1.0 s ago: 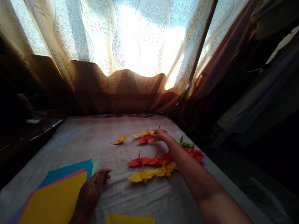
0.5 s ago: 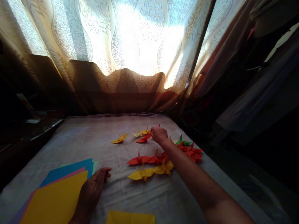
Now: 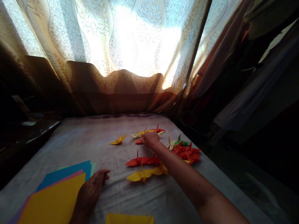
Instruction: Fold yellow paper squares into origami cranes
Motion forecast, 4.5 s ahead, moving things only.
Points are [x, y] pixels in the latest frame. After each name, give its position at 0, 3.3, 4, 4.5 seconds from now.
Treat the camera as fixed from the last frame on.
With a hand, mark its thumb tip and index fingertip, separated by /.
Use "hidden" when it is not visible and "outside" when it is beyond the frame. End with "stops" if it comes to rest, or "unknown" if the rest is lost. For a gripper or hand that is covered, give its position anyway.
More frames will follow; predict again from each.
red paper crane: [138, 162] [138, 162] [137, 163] [132, 150]

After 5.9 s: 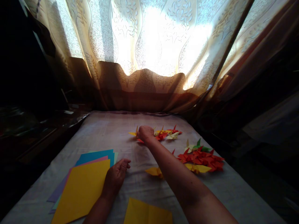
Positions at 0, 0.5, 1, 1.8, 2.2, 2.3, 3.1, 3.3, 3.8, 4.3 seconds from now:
red paper crane: [142, 141] [147, 142] [147, 142] [151, 140] [149, 140] [150, 140] [156, 138] [157, 138] [151, 140] [151, 140]
left hand: [126, 160]/[129, 163] [126, 161]/[129, 163] [128, 160]/[129, 167] [147, 142]/[148, 140] [149, 141]/[148, 141] [149, 141]/[148, 140] [158, 140]/[160, 139] [158, 142]/[157, 142] [159, 143]/[159, 142] [158, 171]/[156, 164]
right hand: [138, 133]/[139, 132] [145, 129]/[148, 131] [203, 144]/[199, 150] [230, 141]/[221, 146] [228, 141]/[218, 146] [227, 141]/[217, 146] [225, 141]/[216, 146] stops

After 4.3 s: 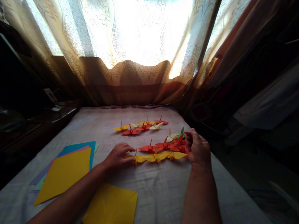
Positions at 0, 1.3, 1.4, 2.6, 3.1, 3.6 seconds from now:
yellow paper crane: [136, 159] [120, 134] [120, 135] [116, 134] stops
left hand: [134, 159]/[134, 153] [116, 138]/[118, 137] [116, 138]/[118, 137] [107, 143]/[116, 151] [112, 143]/[115, 144] [111, 145]/[115, 147]

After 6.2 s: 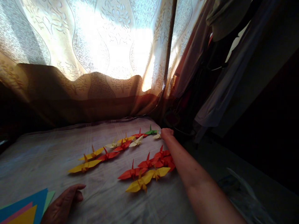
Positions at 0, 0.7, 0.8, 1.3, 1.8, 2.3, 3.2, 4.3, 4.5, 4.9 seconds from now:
red paper crane: [161, 155] [162, 155] [163, 152] [149, 140] stops
red paper crane: [168, 154] [168, 154] [168, 154] [170, 154] [172, 154] [175, 155] [164, 141] hidden hidden hidden
red paper crane: [159, 163] [159, 163] [159, 163] [159, 163] [159, 163] [159, 163] [159, 163] [160, 152] [155, 147] [153, 143]
red paper crane: [147, 164] [147, 164] [147, 164] [147, 164] [147, 164] [147, 164] [147, 164] [148, 161] [151, 157] [151, 157]
right hand: [159, 134]/[161, 132] [161, 146]/[163, 146] [162, 145]/[162, 145] [150, 134]/[152, 134] [151, 133]/[153, 135] [172, 146]/[173, 145] [163, 141]/[167, 139] [161, 144]/[161, 146] [157, 140]/[157, 141] [154, 138]/[155, 140]

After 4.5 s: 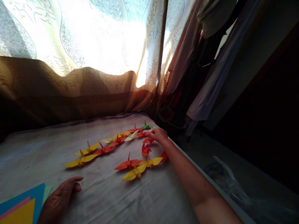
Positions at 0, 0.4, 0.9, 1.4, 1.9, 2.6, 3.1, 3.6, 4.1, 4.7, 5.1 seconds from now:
red paper crane: [146, 151] [146, 151] [146, 150] [141, 145] [138, 143] [134, 145] stops
red paper crane: [164, 156] [164, 156] [164, 156] [164, 156] [164, 156] [164, 156] [164, 156] [166, 156] [158, 141] stops
right hand: [151, 134]/[151, 135] [148, 132]/[149, 134] [148, 145]/[150, 148] [142, 142]/[141, 143] [140, 139]/[140, 141] [135, 143]/[137, 139] [164, 142]/[165, 144] [167, 149]/[167, 151] [158, 136]/[158, 137] [158, 146]/[158, 148] [150, 161]/[151, 159]

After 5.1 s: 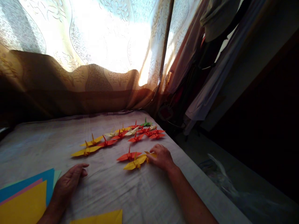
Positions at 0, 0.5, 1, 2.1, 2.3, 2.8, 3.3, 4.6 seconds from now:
yellow paper crane: [149, 156] [150, 151] [146, 142] stops
yellow paper crane: [136, 163] [136, 163] [136, 163] [145, 155] [158, 144] [156, 143] stops
red paper crane: [129, 156] [129, 156] [129, 156] [129, 156] [129, 156] [129, 156] [129, 155] [120, 144]
right hand: [149, 154]/[150, 153] [153, 151]/[154, 152] [149, 141]/[150, 143] [151, 157]/[152, 161] [162, 147]/[163, 150] [159, 144]/[160, 147] [140, 154]/[140, 153] [123, 147]/[125, 147]

